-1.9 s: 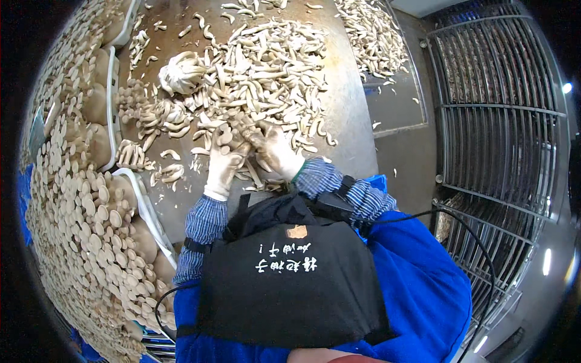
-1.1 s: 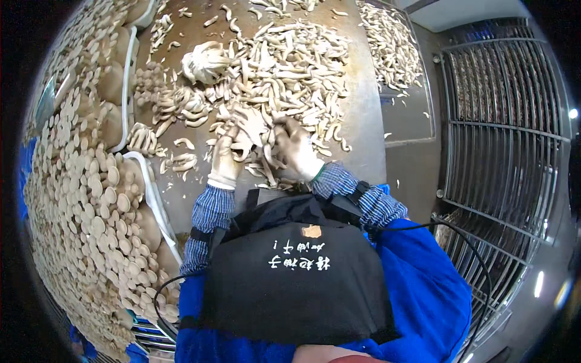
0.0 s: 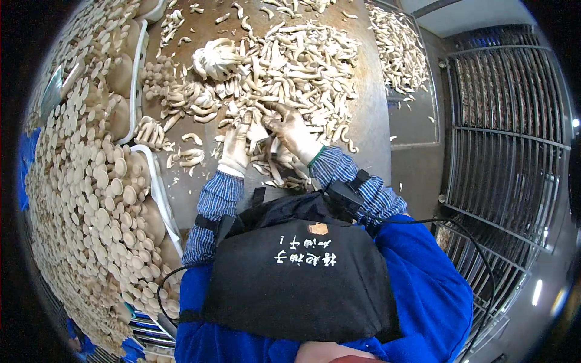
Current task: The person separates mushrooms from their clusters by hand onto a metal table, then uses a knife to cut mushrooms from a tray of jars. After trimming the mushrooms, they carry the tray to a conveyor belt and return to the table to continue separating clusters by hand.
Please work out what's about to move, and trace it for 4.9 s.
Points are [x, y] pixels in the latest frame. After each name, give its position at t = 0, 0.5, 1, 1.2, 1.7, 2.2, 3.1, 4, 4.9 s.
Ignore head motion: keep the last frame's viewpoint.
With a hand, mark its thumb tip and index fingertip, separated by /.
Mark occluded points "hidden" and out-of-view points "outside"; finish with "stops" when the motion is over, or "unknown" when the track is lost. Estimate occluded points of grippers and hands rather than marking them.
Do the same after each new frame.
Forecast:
left hand: [246, 119]/[255, 120] [245, 114]/[252, 112] [232, 112]/[242, 117] [246, 123]/[253, 116] [239, 117]/[244, 112] [235, 121]/[236, 111] [255, 131]/[258, 125] [252, 138]/[250, 120] [246, 129]/[246, 119]
right hand: [263, 125]/[268, 111] [263, 127]/[266, 121] [277, 100]/[271, 103] [258, 132]/[263, 110] [280, 110]/[282, 105] [287, 144]/[274, 118] [269, 118]/[272, 106] [263, 143]/[261, 136] [256, 133]/[257, 114]

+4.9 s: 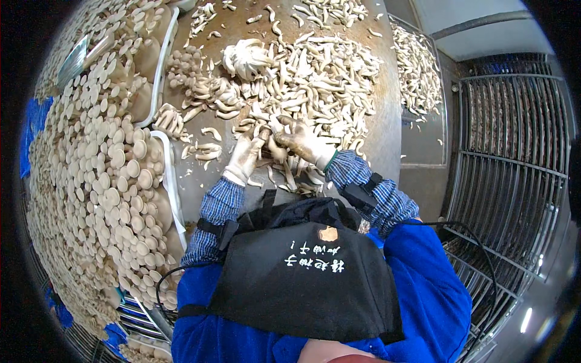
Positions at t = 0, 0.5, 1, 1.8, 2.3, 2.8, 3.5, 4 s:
small mushroom cluster: [170, 119] [170, 119] [170, 119] [170, 125] [227, 149] hidden hidden hidden
loose bunch of mushroom stems: [219, 96] [219, 96] [219, 96] [210, 104] [238, 117] [266, 131] [270, 132] hidden
left hand: [267, 131]/[268, 122] [250, 122]/[238, 108] [236, 137]/[228, 124] [196, 128]/[178, 111] [210, 145]/[206, 144] [272, 124]/[275, 111] [256, 115]/[257, 108] [251, 110]/[252, 100]
right hand: [277, 137]/[279, 118] [291, 133]/[292, 121] [266, 157]/[253, 147] [241, 115]/[229, 103] [259, 121]/[259, 101] [284, 113]/[285, 101] [272, 120]/[271, 117] [261, 128]/[258, 119]

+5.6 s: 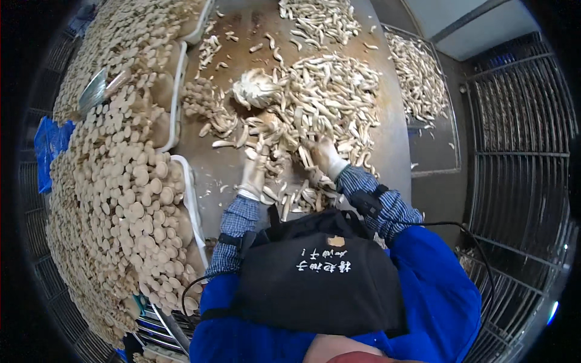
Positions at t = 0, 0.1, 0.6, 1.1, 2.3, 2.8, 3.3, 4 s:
left hand: [264, 150]/[265, 140] [259, 156]/[260, 148] [251, 160]/[243, 141] [264, 139]/[264, 131] [226, 170]/[231, 172] [232, 161]/[235, 149] [229, 145]/[216, 139] [230, 154]/[231, 151]
right hand: [303, 147]/[302, 138] [305, 146]/[305, 138] [308, 210]/[300, 201] [308, 153]/[310, 143] [268, 148]/[267, 146] [263, 158]/[272, 154] [263, 154]/[261, 141] [245, 160]/[246, 148]

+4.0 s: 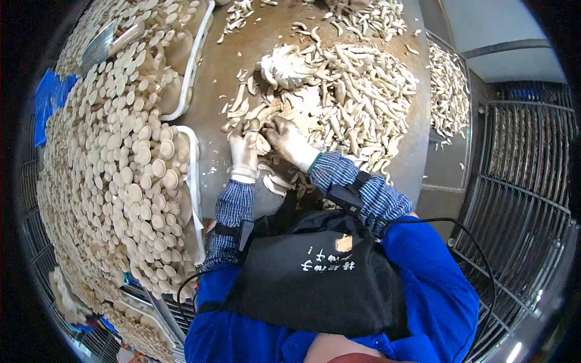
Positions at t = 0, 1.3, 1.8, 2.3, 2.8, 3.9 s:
left hand: [252, 123]/[254, 120] [273, 131]/[275, 126] [285, 139]/[283, 125] [240, 124]/[233, 118] [285, 186]/[283, 163] [344, 185]/[344, 183]
right hand: [268, 134]/[271, 120] [282, 134]/[282, 133] [292, 128]/[292, 115] [325, 127]/[333, 108] [376, 174]/[370, 173] [356, 183]/[355, 175]

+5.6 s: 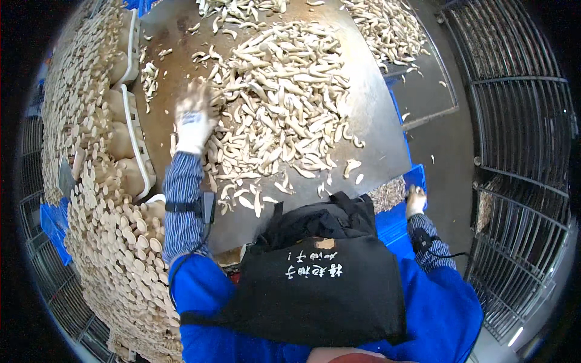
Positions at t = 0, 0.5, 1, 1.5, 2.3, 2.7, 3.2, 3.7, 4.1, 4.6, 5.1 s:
large white mushroom cluster: [202, 98] [167, 119] [217, 128] [212, 120] [212, 120] [230, 103] stops
left hand: [216, 113]/[212, 80] [153, 120]/[143, 114] [197, 159]/[192, 152] [234, 158]/[221, 147] [213, 162]/[223, 159] [198, 168]/[207, 167] [215, 150]/[219, 143] [219, 160]/[217, 153] [196, 167]/[201, 165] [220, 156]/[217, 146] [236, 163]/[240, 162]
right hand: [411, 187]/[411, 189] [364, 153]/[370, 141] [256, 146]/[240, 119] [255, 140]/[255, 133] [230, 165]/[228, 147] [213, 131]/[207, 116] [230, 142]/[227, 133] [220, 157]/[224, 141] [201, 130]/[203, 108] [236, 148]/[234, 147] [242, 143]/[242, 131]

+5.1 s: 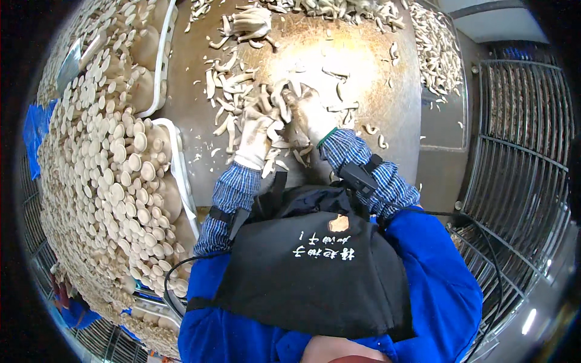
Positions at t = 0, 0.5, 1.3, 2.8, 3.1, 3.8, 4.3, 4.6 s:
large white mushroom cluster: [250, 23] [250, 23] [250, 23] [256, 22] [250, 71] hidden hidden hidden
left hand: [273, 112]/[277, 113] [277, 120]/[282, 120] [224, 116]/[222, 111] [222, 79]/[244, 74] [265, 91]/[259, 77] [268, 104]/[272, 98] [264, 104]/[260, 92] [253, 102]/[250, 93]
right hand: [286, 96]/[287, 85] [283, 107]/[285, 102] [290, 97]/[295, 86] [259, 31]/[259, 30] [265, 78]/[270, 65] [300, 92]/[295, 90] [285, 110]/[289, 102] [293, 92]/[292, 91]

